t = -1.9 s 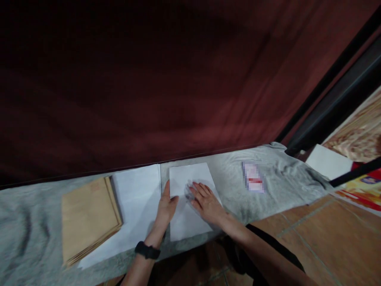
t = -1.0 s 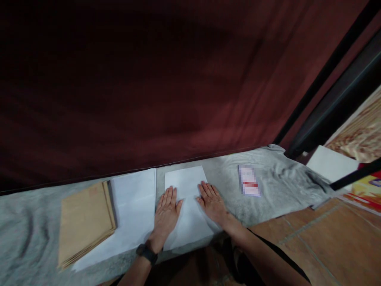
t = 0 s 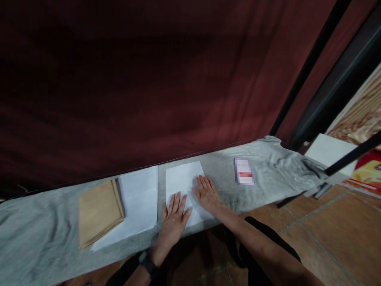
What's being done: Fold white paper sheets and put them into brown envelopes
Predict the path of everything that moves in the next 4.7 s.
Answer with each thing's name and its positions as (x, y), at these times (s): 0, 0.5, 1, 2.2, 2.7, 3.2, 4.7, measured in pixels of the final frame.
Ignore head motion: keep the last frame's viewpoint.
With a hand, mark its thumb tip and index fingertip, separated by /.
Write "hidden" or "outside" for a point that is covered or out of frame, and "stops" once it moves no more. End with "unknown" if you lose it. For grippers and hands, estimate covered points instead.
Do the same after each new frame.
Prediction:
left hand: (189, 211)/(186, 197) (189, 224)/(188, 205) (190, 225)/(191, 204) (186, 196)/(177, 184) (192, 184)/(189, 174) (183, 186)/(178, 177) (177, 227)/(185, 224)
right hand: (195, 191)/(197, 179) (187, 203)/(188, 190) (190, 192)/(190, 182) (194, 191)/(195, 180) (197, 192)/(200, 180) (198, 192)/(200, 180) (222, 219)/(207, 209)

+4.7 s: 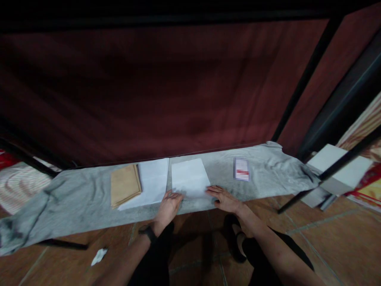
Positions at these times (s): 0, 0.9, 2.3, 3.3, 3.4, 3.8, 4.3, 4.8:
left hand: (180, 200)/(186, 200) (178, 182)/(176, 186) (175, 179)/(174, 180) (191, 173)/(191, 167) (192, 173)/(190, 167) (189, 174)/(186, 168) (186, 174)/(181, 168) (184, 176)/(181, 169)
right hand: (216, 203)/(205, 193) (207, 178)/(206, 180) (205, 172)/(206, 167) (188, 179)/(188, 170) (189, 179)/(188, 169) (191, 175)/(192, 168) (201, 171)/(204, 164) (188, 174)/(189, 168)

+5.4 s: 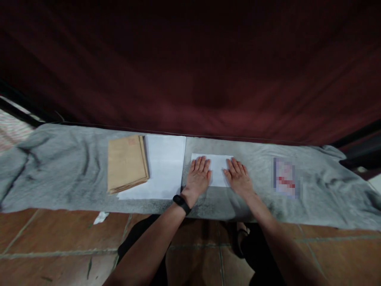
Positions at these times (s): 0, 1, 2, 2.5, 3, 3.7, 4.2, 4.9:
white paper sheet: (213, 170) (213, 169) (215, 170) (215, 168) (213, 169) (214, 168) (218, 167) (229, 161)
left hand: (210, 172)/(210, 161) (210, 173)/(209, 162) (208, 173)/(210, 161) (207, 173)/(209, 161) (205, 170)/(201, 158) (201, 168)/(195, 155) unknown
right hand: (226, 172)/(229, 161) (227, 176)/(228, 165) (201, 196)/(190, 190) (215, 179)/(216, 194) (220, 177)/(226, 164) (218, 177)/(222, 163) (212, 185)/(219, 167) (241, 166)/(233, 164)

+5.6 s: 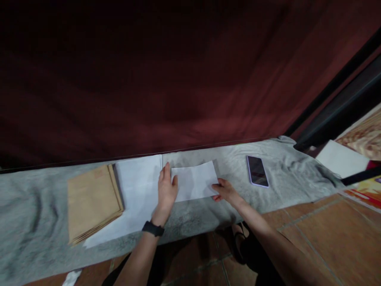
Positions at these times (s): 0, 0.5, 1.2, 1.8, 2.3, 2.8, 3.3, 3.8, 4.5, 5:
white paper sheet: (194, 182) (194, 182) (194, 181) (193, 182) (194, 182) (193, 182) (193, 182) (193, 182) (190, 187) (192, 191)
left hand: (178, 177)/(171, 164) (193, 190)/(186, 178) (189, 186)/(189, 173) (179, 186)/(175, 175) (192, 191)/(190, 176) (182, 190)/(176, 179) (178, 187)/(174, 176) (177, 190)/(168, 175) (173, 188)/(172, 185) (168, 196)/(170, 189)
right hand: (209, 186)/(211, 186) (214, 186)/(214, 187) (190, 180)/(190, 171) (208, 179)/(210, 168) (197, 187)/(197, 175) (212, 185)/(213, 173) (205, 194)/(203, 180) (203, 195)/(201, 181) (204, 191)/(193, 189) (206, 209)/(190, 204)

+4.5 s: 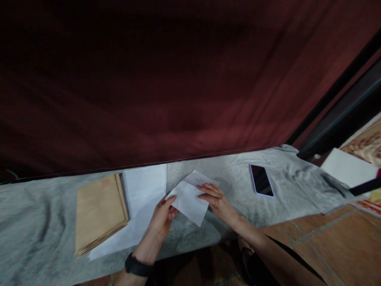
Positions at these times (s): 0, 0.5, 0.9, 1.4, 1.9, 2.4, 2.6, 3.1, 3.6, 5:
white paper sheet: (194, 196) (196, 201) (199, 202) (202, 197) (201, 199) (193, 195) (191, 191) (200, 190) (198, 195) (199, 193)
left hand: (178, 198)/(177, 195) (173, 205)/(174, 199) (179, 228)/(191, 213) (188, 209)/(188, 213) (184, 198)/(183, 193) (197, 199)/(195, 191) (192, 195)/(192, 186) (180, 197)/(179, 179) (198, 206)/(200, 192) (194, 204)/(195, 189)
right hand: (208, 200)/(197, 198) (211, 220)/(194, 215) (211, 217)/(204, 216) (216, 204)/(213, 202) (222, 210)/(207, 197) (210, 203)/(199, 189) (217, 193)/(206, 180) (218, 205)/(207, 200) (204, 205)/(201, 191) (201, 199)/(198, 187)

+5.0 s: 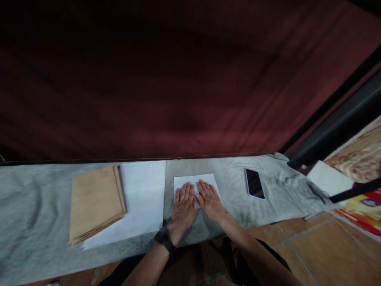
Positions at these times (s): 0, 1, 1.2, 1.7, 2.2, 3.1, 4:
left hand: (192, 201)/(193, 187) (190, 192)/(188, 180) (189, 192)/(186, 180) (194, 195)/(194, 183) (186, 199)/(182, 187) (189, 212)/(183, 196) (186, 200)/(182, 188)
right hand: (198, 197)/(197, 185) (214, 194)/(213, 183) (218, 192)/(217, 182) (203, 196)/(201, 184) (218, 194)/(216, 184) (215, 204)/(214, 191) (217, 187)/(216, 181)

